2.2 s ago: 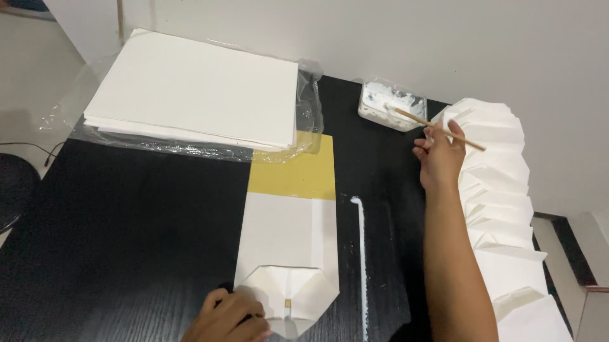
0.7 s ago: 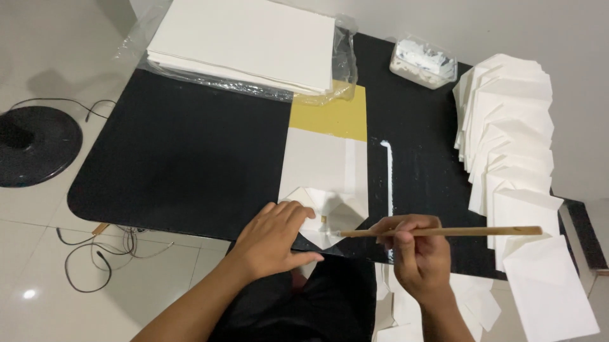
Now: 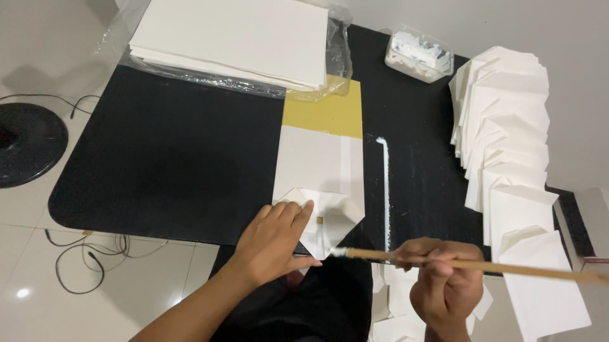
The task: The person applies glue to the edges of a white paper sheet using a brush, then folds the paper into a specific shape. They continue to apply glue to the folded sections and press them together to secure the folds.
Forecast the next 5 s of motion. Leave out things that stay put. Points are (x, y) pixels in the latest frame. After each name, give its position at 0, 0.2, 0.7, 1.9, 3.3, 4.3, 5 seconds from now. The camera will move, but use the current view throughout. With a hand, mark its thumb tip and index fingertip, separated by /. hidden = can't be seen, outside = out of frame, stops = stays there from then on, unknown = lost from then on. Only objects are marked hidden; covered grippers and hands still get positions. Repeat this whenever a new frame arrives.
wooden glue brush: (457, 264) (431, 262) (450, 270) (444, 273) (406, 222) (442, 234) (442, 240)
left hand: (318, 265)/(310, 205) (318, 264)/(308, 210) (313, 261)/(308, 210) (309, 255)/(302, 221) (312, 253)/(297, 197) (313, 253)/(300, 200) (314, 256)/(301, 202)
right hand: (442, 264)/(433, 259) (399, 256)/(399, 253) (444, 272)/(436, 269) (429, 277)/(419, 272) (394, 222)/(391, 221) (435, 230)/(436, 229) (435, 236)/(432, 237)

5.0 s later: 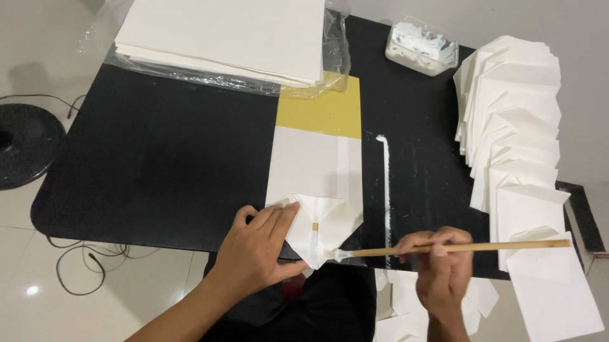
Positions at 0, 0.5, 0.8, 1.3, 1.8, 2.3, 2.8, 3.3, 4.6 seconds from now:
wooden glue brush: (445, 248) (450, 258) (449, 263) (438, 253) (430, 265) (447, 257) (450, 253) (417, 247) (443, 260)
right hand: (438, 244)/(435, 244) (445, 255)/(443, 253) (442, 261)/(439, 258) (428, 251)/(427, 248) (426, 262)/(423, 261) (438, 255)/(439, 252) (440, 251)/(440, 248) (408, 245)/(406, 242) (437, 253)/(436, 255)

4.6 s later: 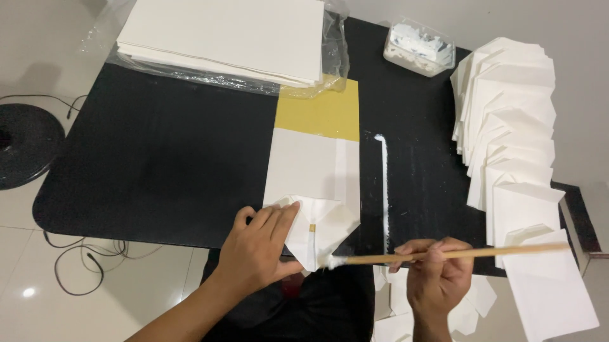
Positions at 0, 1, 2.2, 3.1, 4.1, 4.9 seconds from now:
wooden glue brush: (441, 255) (435, 267) (472, 66) (469, 71) stops
folded white paper bag: (312, 192) (313, 192) (315, 185) (304, 190) (299, 209) (298, 212)
yellow folding cardboard template: (317, 114) (317, 114) (317, 114) (317, 114) (310, 135) (320, 135)
left hand: (307, 258)/(295, 205) (305, 263)/(297, 203) (315, 239)/(311, 180) (306, 238)/(306, 227) (294, 269)/(287, 254) (304, 277)/(290, 237)
right hand: (435, 249)/(434, 251) (440, 260)/(436, 260) (468, 53)/(469, 59) (323, 242)/(322, 206) (345, 205)/(343, 170) (331, 117)/(359, 98)

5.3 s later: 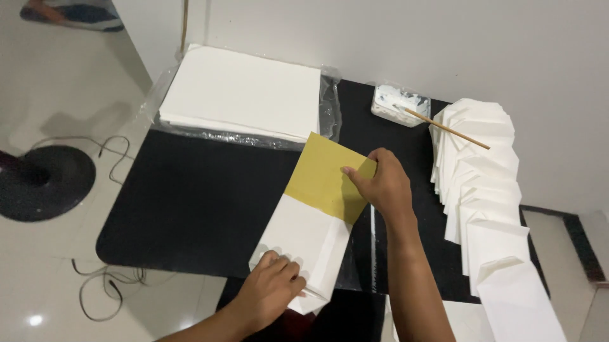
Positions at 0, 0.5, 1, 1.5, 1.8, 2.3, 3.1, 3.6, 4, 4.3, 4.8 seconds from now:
folded white paper bag: (301, 249) (302, 258) (280, 268) (282, 260) (275, 247) (241, 272) (235, 279) (236, 273) (231, 255) (159, 283) (318, 285)
yellow folding cardboard template: (328, 181) (335, 190) (300, 214) (319, 204) (328, 202) (291, 234) (288, 244) (298, 247) (324, 221) (312, 228) (296, 208)
left hand: (306, 287)/(297, 284) (301, 309)/(291, 303) (299, 320)/(281, 304) (286, 327)/(282, 276) (240, 290)/(231, 291) (242, 272)/(234, 288) (231, 273)/(221, 298) (232, 275)/(216, 301) (187, 271)/(185, 289) (83, 296)/(76, 321) (288, 262)/(260, 267)
right hand: (346, 169)/(370, 166) (361, 188)/(369, 185) (321, 247)/(317, 232) (341, 223)/(340, 223) (344, 227)/(343, 238) (281, 290)/(270, 262) (317, 213)/(331, 219) (342, 209)/(345, 224) (371, 185)/(372, 202) (319, 167)/(327, 176) (388, 233)/(345, 226)

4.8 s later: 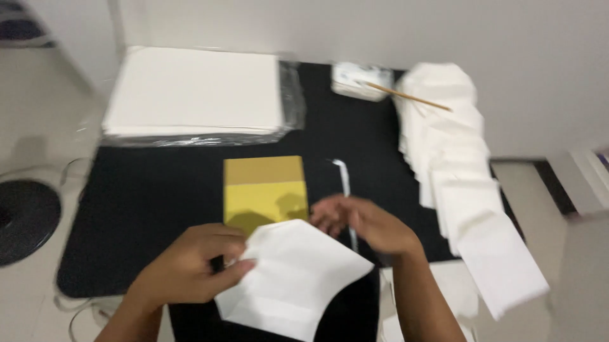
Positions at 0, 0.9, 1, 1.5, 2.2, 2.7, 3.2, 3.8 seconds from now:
folded white paper bag: (290, 277) (494, 260) (490, 258) (478, 237) (486, 245) stops
yellow folding cardboard template: (265, 195) (265, 195) (265, 195) (265, 195) (279, 215) (270, 217) (269, 232) (274, 235)
left hand: (255, 261)/(226, 270) (461, 217)/(451, 207) (459, 219)/(450, 212) (465, 187)/(454, 179) (282, 214)/(274, 200) (254, 242)/(227, 229) (235, 207)/(247, 205) (274, 240)/(261, 201)
right hand: (355, 213)/(315, 212) (510, 245)/(519, 240) (507, 241)/(518, 237) (497, 214)/(512, 214) (427, 243)/(441, 233) (304, 244)/(313, 225) (309, 227)/(318, 200) (284, 230)/(307, 197)

